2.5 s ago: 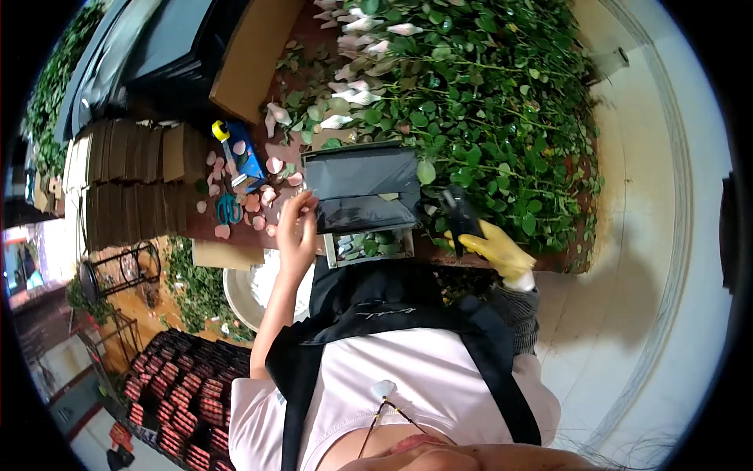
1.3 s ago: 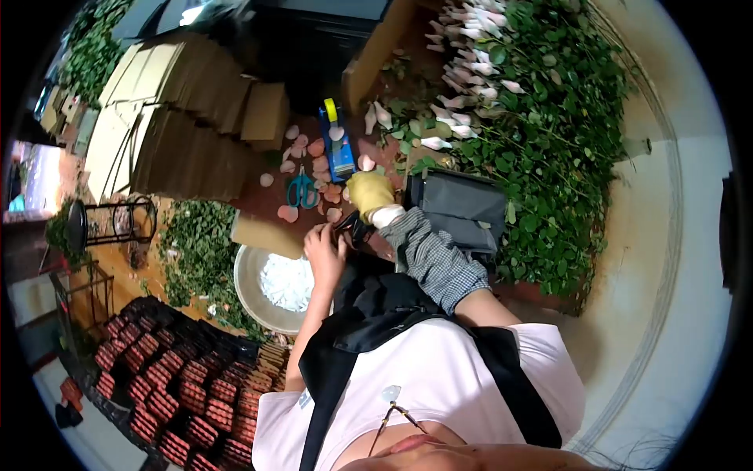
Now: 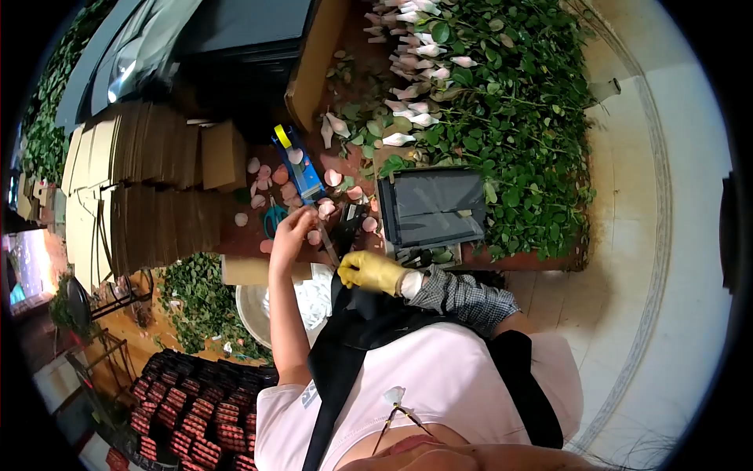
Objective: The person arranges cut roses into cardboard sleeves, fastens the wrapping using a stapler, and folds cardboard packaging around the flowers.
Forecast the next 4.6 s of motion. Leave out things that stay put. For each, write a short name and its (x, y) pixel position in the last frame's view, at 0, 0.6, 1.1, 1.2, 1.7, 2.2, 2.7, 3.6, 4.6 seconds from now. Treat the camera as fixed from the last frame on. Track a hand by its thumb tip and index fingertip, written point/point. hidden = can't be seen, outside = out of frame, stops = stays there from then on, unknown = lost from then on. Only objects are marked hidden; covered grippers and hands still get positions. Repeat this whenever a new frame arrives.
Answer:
rose bouquet in black wrapping: (438, 207) (438, 207) (438, 207) (438, 207) (436, 202) (413, 205) (497, 202) (558, 264) (369, 439)
strip of clear tape: (328, 245) (458, 197) (505, 209) (500, 218) (487, 225) hidden hidden hidden hidden
left hand: (309, 210)/(314, 213) (436, 161)/(435, 160) (484, 221)/(495, 187) (471, 243)/(488, 223) (489, 203)/(499, 184) (400, 209)/(389, 187) (501, 240)/(506, 221) (451, 248)/(446, 211) (419, 435)/(373, 449)
right hand: (336, 271)/(341, 276) (474, 238)/(466, 241) (519, 212)/(513, 221) (525, 209)/(517, 216) (485, 241)/(479, 244) (477, 237)/(469, 234) (551, 238)/(536, 221) (584, 242)/(571, 208) outside

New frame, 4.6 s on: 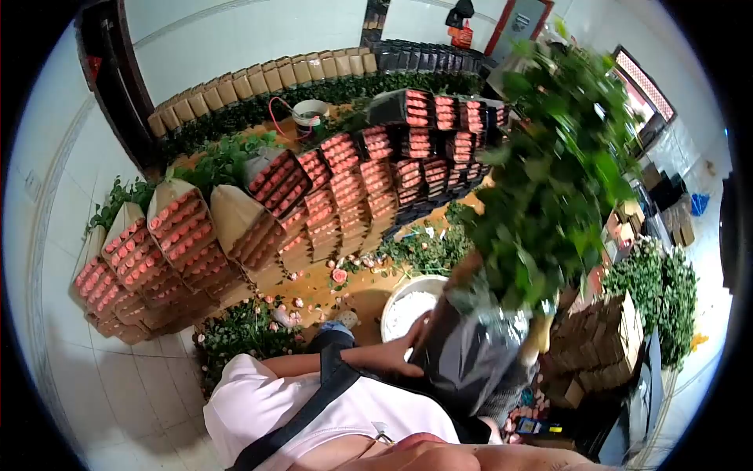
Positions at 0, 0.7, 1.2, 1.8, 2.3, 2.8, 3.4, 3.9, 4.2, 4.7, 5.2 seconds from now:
rose bouquet in black wrapping: (476, 347) (319, 141) (324, 135) hidden hidden hidden hidden hidden hidden hidden hidden
large corrugated cardboard sleeve: (507, 363) (507, 363) (507, 363) (507, 363) (507, 363) (507, 362) (504, 359) (574, 331) (552, 395) (505, 368) outside
left hand: (419, 373)/(426, 311) (304, 121)/(314, 139) (291, 140)/(304, 146) (426, 263)/(424, 269) (518, 454)/(543, 438) (493, 372)/(488, 370) (485, 363)/(484, 356) (576, 319)/(581, 311) (506, 427)/(517, 426) (512, 329)/(513, 325) (538, 438)/(542, 445)
right hand: (517, 266)/(518, 246) (446, 231)/(442, 228) (435, 294)/(437, 292) (442, 412)/(452, 411) outside outside outside (525, 448)/(533, 442) (536, 407)/(531, 399) (483, 421)/(485, 418) outside

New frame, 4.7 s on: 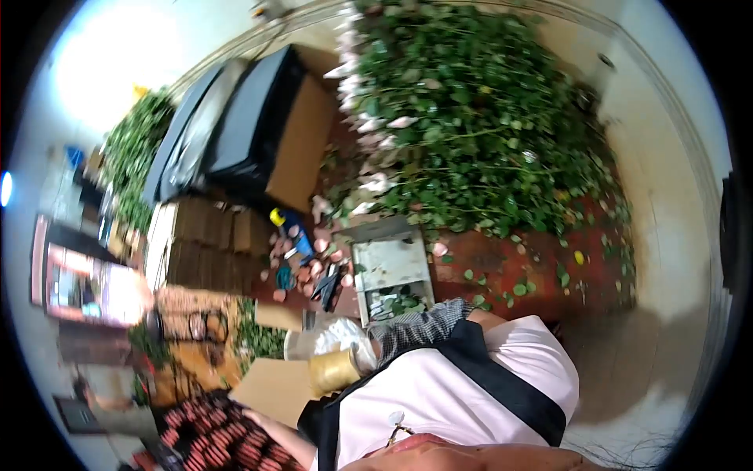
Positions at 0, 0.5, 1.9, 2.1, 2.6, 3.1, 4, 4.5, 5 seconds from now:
large corrugated cardboard sleeve: (280, 389) (336, 340) (370, 251) (384, 261) (385, 250) (385, 259) (399, 263) (395, 265) (392, 266)
small cardboard insert: hidden hidden hidden hidden hidden hidden (242, 226) (239, 226) (322, 283)
left hand: (259, 401)/(256, 393) (275, 386)/(275, 361) (389, 276)/(385, 251) (394, 281)/(386, 246) (391, 281)/(389, 245) (396, 280)/(389, 247) (250, 234)/(236, 229) (248, 237)/(225, 230) (316, 281)/(323, 279)
right hand: (322, 389)/(319, 388) (356, 310)/(338, 297) (360, 245)/(360, 231) (368, 236)/(372, 222) (394, 295)/(395, 285) (455, 196)/(453, 180) (410, 279)/(392, 244) stops

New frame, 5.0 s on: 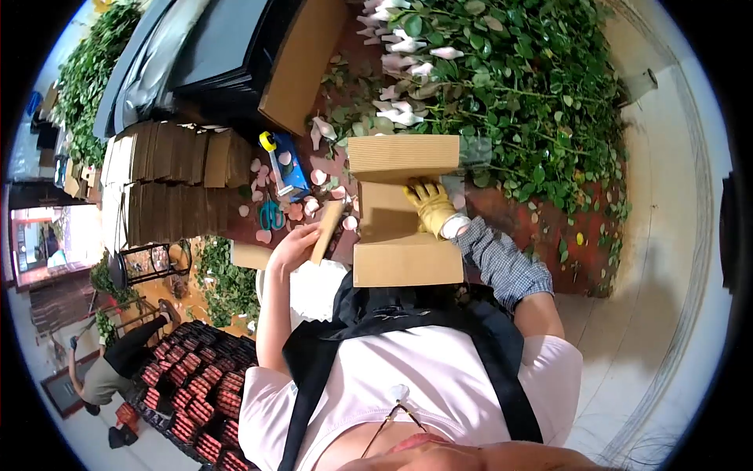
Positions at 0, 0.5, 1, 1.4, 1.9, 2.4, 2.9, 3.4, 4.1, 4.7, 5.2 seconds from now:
small cardboard insert: (327, 231) (384, 207) (381, 206) (379, 201) (379, 202) (378, 192) stops
pale pink rose with leafy stem: hidden hidden hidden hidden (520, 75) (459, 213) (475, 224) (481, 232) hidden hidden hidden
pale pink rose with leafy stem: hidden hidden hidden hidden hidden hidden (524, 161) (536, 168) (462, 222) (464, 209) (464, 209)
pale pink rose with leafy stem: hidden hidden hidden hidden hidden hidden hidden hidden hidden (487, 119) (454, 151)
left hand: (319, 228)/(325, 223) (383, 204)/(370, 202) (397, 215)/(390, 202) (395, 220)/(387, 205) (394, 221)/(388, 210) (390, 202)/(389, 208) (393, 231)/(392, 218) (392, 226)/(389, 217) (391, 229)/(395, 220) (386, 231)/(386, 211) (387, 230)/(383, 214)
right hand: (420, 225)/(408, 189) (401, 216)/(396, 190) (404, 210)/(401, 193) (422, 260)/(424, 251) (515, 93)/(515, 71) (533, 208)/(517, 196) (511, 197)/(518, 176) (526, 190)/(532, 179) (465, 228)/(467, 228) (497, 126)/(499, 117) (512, 170)/(505, 157)

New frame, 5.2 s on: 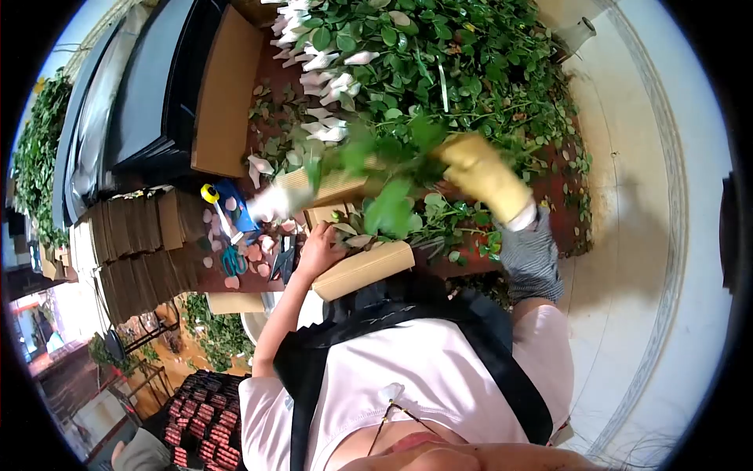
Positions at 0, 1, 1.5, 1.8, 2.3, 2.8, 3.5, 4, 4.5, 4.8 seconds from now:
pale pink rose with leafy stem: (382, 162) (395, 206) (386, 213) (383, 213) (387, 213) (399, 213) (399, 213) (399, 213) hidden hidden
pale pink rose with leafy stem: hidden hidden hidden hidden hidden (419, 128) (419, 128) (411, 116) (400, 144) (400, 209)
left hand: (342, 250)/(334, 236) (341, 243)/(342, 237) (341, 241)/(338, 233) (340, 243)/(336, 235) (343, 243)/(338, 234) (341, 244)/(337, 233) (340, 244)/(331, 218) stops
right hand: (446, 167)/(436, 155) (415, 208)/(414, 208) (390, 219)/(378, 206) (348, 215)/(338, 210) (397, 216)/(401, 212) (452, 200)/(453, 204) (444, 199)/(445, 197) (437, 117)/(431, 104) (474, 132)/(461, 119) (436, 210)/(429, 206)

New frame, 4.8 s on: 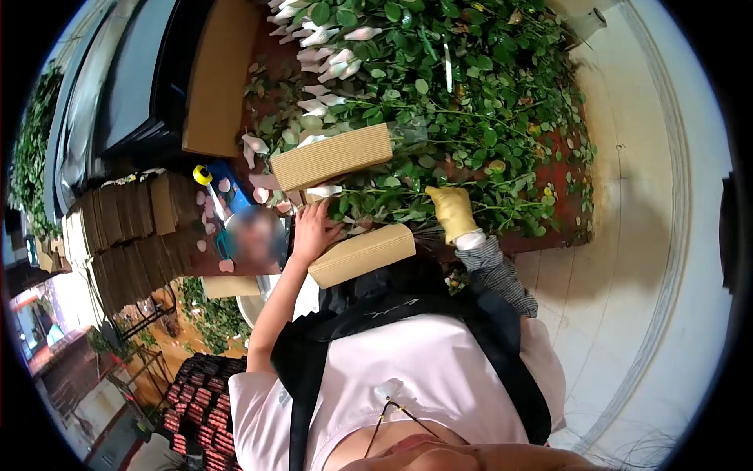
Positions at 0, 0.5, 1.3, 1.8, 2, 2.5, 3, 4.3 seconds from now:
pale pink rose with leafy stem: hidden hidden (425, 78) (458, 48) (447, 42) (417, 33) hidden hidden
pale pink rose with leafy stem: hidden hidden hidden hidden hidden hidden (414, 108) (402, 182)
left hand: (340, 226)/(329, 198) (336, 225)/(331, 198) (341, 225)/(336, 203) (339, 226)/(334, 208) (338, 226)/(337, 206) (339, 226)/(333, 205) (340, 226)/(339, 212) (335, 227)/(324, 202)
right hand: (437, 193)/(431, 188) (435, 170)/(434, 154) (443, 99)/(441, 85) (512, 60)/(514, 49) (513, 62)/(511, 46) (473, 58)/(467, 43) (429, 127)/(426, 108) (467, 189)/(465, 180)

